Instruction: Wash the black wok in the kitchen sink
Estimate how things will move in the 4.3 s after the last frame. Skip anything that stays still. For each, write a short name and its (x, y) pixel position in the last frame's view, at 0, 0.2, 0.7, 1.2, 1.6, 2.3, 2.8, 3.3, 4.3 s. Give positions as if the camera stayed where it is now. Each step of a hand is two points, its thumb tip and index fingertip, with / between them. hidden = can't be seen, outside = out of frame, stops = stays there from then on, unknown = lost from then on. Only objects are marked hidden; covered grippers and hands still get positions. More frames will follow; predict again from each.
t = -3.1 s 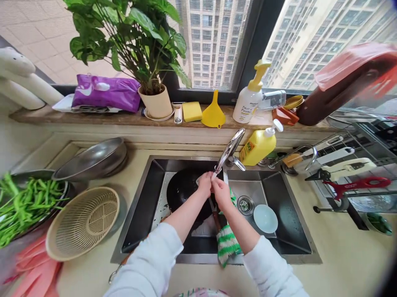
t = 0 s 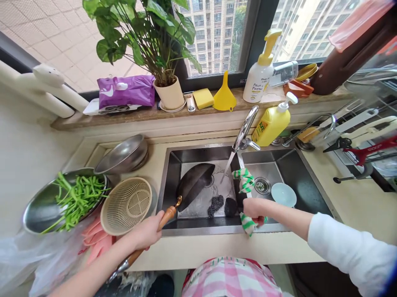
black wok with wooden handle: (195, 184) (194, 189) (213, 182) (210, 179) (210, 179) (210, 179) (208, 181) stops
spatula with wooden handle: (239, 209) (225, 207) (240, 186) (235, 190) (236, 190) (236, 190) (230, 192) (232, 197) hidden
left hand: (158, 234)/(165, 222) (160, 245)/(168, 228) (186, 219)/(190, 213) (222, 169)/(223, 170) (232, 162)/(233, 163) (213, 174)/(216, 175) (171, 221)/(174, 215) (177, 222)/(180, 215) (178, 221)/(181, 214)
right hand: (238, 212)/(240, 211) (239, 210)/(242, 212) (250, 201)/(249, 194) (252, 206)/(241, 198) (240, 183)/(235, 183) (249, 156)/(249, 145) (249, 205)/(242, 196) (255, 211)/(247, 201) unknown

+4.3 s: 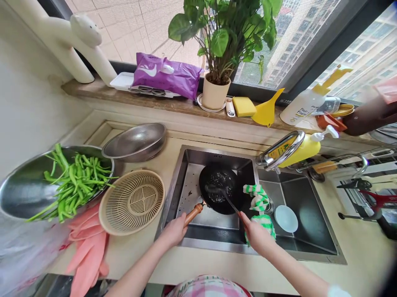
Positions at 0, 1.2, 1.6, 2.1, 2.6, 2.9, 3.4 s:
spatula with wooden handle: hidden (234, 194) (249, 216) (251, 222) (228, 214) (239, 197) (238, 202)

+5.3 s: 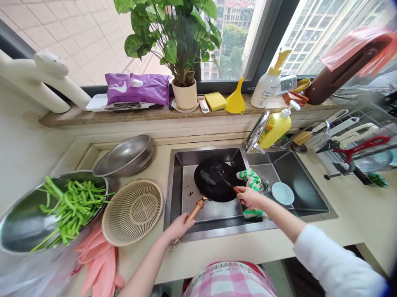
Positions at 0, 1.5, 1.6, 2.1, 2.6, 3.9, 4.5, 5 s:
black wok with wooden handle: (216, 180) (220, 188) (221, 189) (224, 180) (218, 180) (222, 178) (222, 179) (225, 173)
spatula with wooden handle: (228, 183) (249, 152) (248, 152) (254, 162) hidden (241, 180) (246, 181) (254, 181)
left hand: (195, 219)/(193, 220) (203, 231)/(194, 225) (205, 230)/(196, 225) (205, 216)/(200, 211) (195, 216)/(195, 211) (210, 183)/(212, 182) (201, 210)/(193, 215) (214, 212)/(214, 215)
right hand: (243, 195)/(240, 193) (262, 159)/(261, 159) (261, 158)/(261, 158) (268, 170)/(272, 171) unknown

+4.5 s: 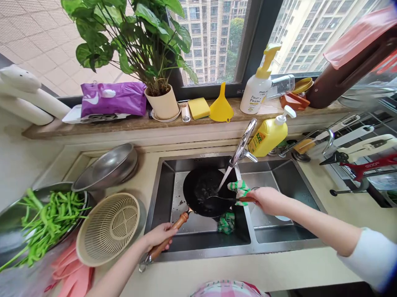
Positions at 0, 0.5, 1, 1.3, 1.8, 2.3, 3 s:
black wok with wooden handle: (208, 191) (210, 187) (207, 196) (201, 215) (190, 217) (180, 215) (188, 216)
spatula with wooden handle: (231, 199) (240, 198) (248, 197) (254, 217) (242, 238) (242, 236) (246, 238)
left hand: (180, 228)/(173, 232) (192, 233)/(193, 235) (185, 252)/(180, 244) (162, 296)/(164, 272) outside outside outside

